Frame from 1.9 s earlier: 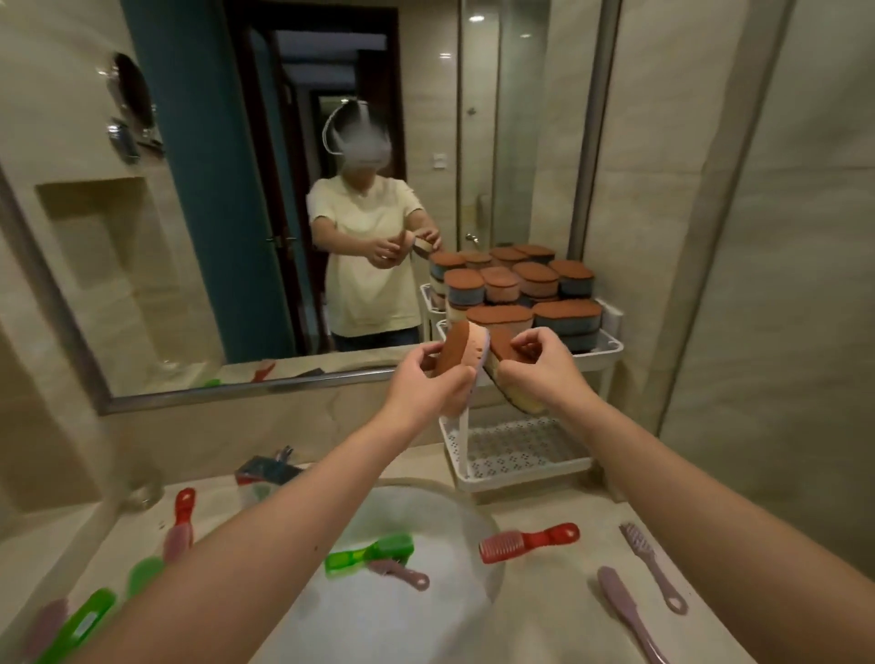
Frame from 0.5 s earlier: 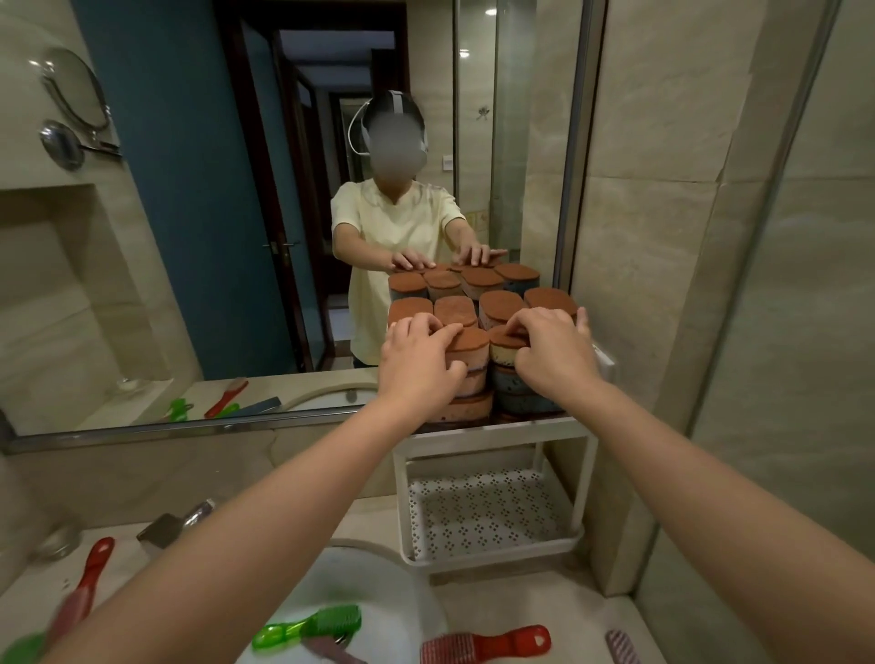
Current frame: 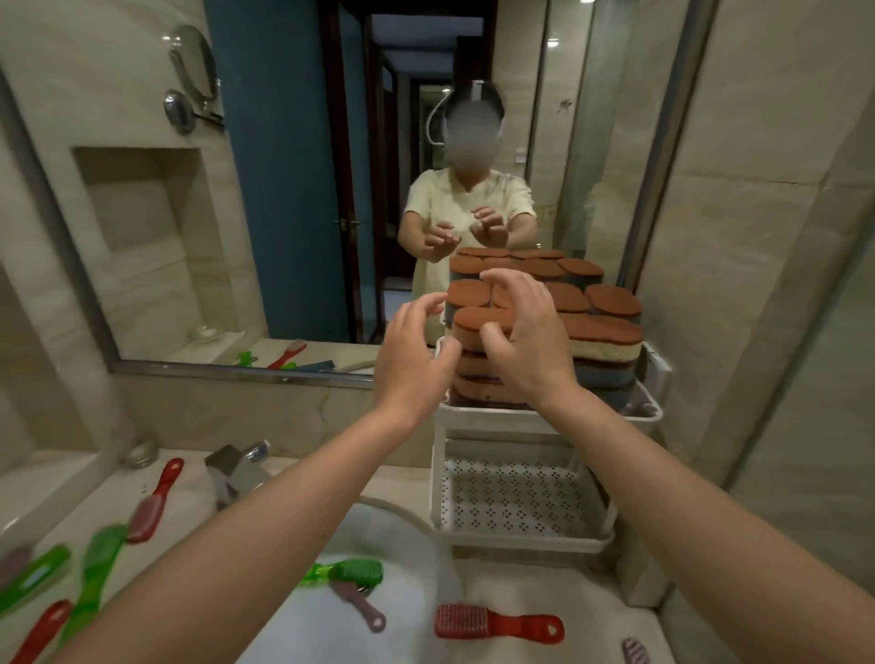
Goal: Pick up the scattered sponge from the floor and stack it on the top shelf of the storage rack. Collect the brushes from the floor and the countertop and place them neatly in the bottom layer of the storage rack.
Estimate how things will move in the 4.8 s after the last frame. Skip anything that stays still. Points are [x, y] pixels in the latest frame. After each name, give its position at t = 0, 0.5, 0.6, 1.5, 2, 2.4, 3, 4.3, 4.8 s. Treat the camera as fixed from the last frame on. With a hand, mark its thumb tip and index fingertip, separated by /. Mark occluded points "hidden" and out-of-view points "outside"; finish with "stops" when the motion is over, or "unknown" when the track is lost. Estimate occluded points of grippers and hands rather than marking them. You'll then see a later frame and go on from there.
left hand: [452, 334]/[448, 296] [195, 481]/[185, 441] [131, 526]/[113, 492] unknown
right hand: [491, 322]/[481, 277] [258, 460]/[232, 417] [202, 504]/[171, 460] outside unknown

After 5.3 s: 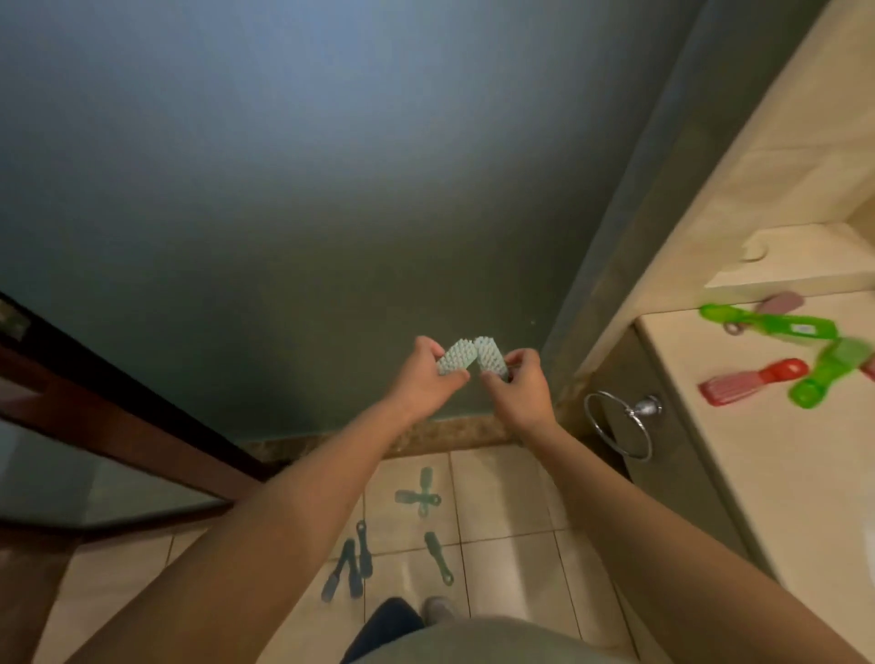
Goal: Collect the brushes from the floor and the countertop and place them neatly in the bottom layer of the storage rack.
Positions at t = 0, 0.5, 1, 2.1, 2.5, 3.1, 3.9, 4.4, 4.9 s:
pale green brush: [453, 360] [619, 378] outside outside outside outside outside outside outside
pale green brush: [494, 361] [686, 409] outside outside outside outside outside outside outside
left hand: [467, 372]/[441, 355] [626, 379]/[626, 354] outside outside outside outside outside outside outside
right hand: [485, 371]/[503, 363] [676, 418]/[691, 408] outside outside outside outside outside outside outside

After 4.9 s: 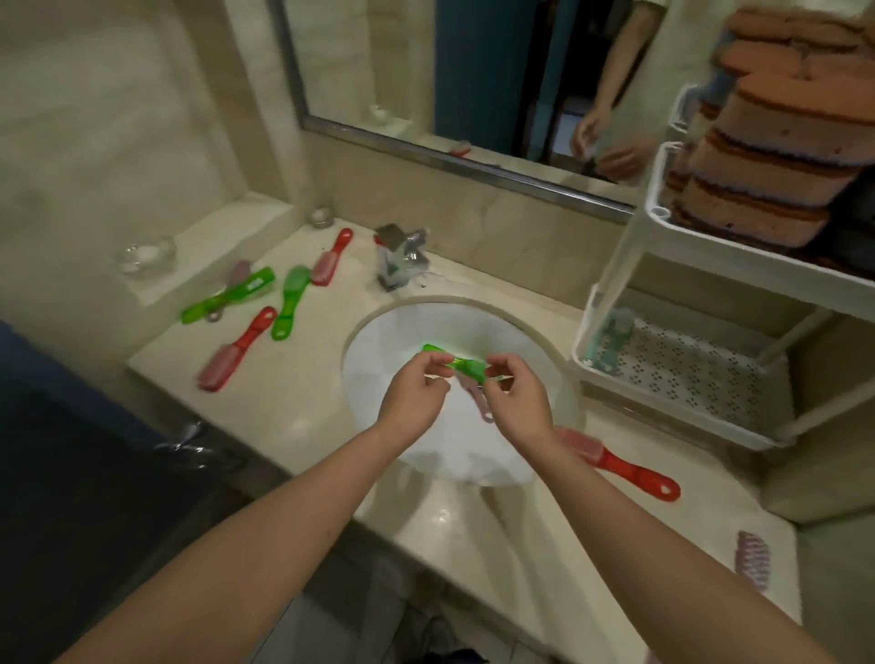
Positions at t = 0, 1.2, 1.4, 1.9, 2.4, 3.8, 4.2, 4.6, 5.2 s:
left hand: [437, 385]/[455, 362] outside outside outside outside outside outside outside outside
right hand: [483, 378]/[482, 360] [7, 655]/[6, 629] outside outside outside [168, 661]/[170, 637] outside outside outside

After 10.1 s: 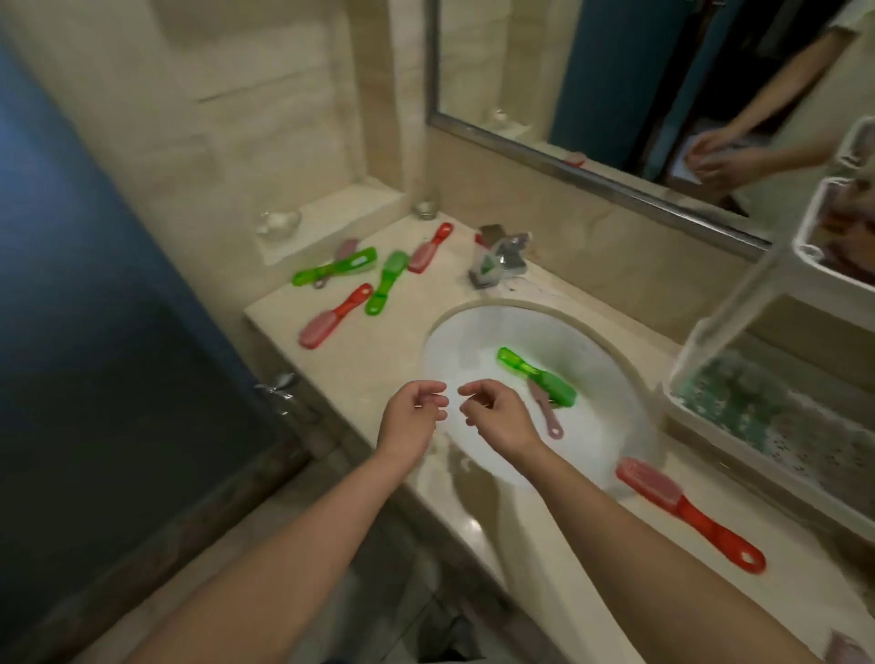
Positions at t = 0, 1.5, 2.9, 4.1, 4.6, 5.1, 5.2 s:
pale green brush: hidden [137, 627] [235, 657] outside outside outside outside
blue brush: hidden outside outside outside outside outside [23, 653]
left hand: [430, 406]/[444, 390] outside/[125, 644] [228, 647]/[235, 644] outside outside outside outside
right hand: [469, 408]/[457, 396] [169, 620]/[170, 608] [232, 645]/[222, 649] outside outside outside outside

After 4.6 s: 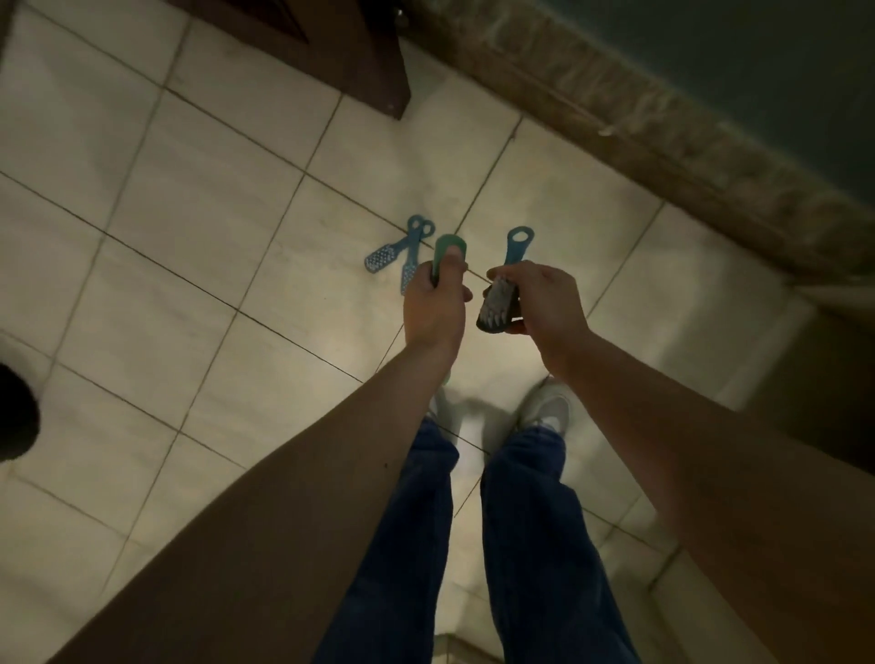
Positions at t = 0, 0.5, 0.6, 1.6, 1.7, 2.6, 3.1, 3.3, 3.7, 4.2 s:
right hand: [503, 270]/[488, 274] [847, 582]/[848, 481] unknown

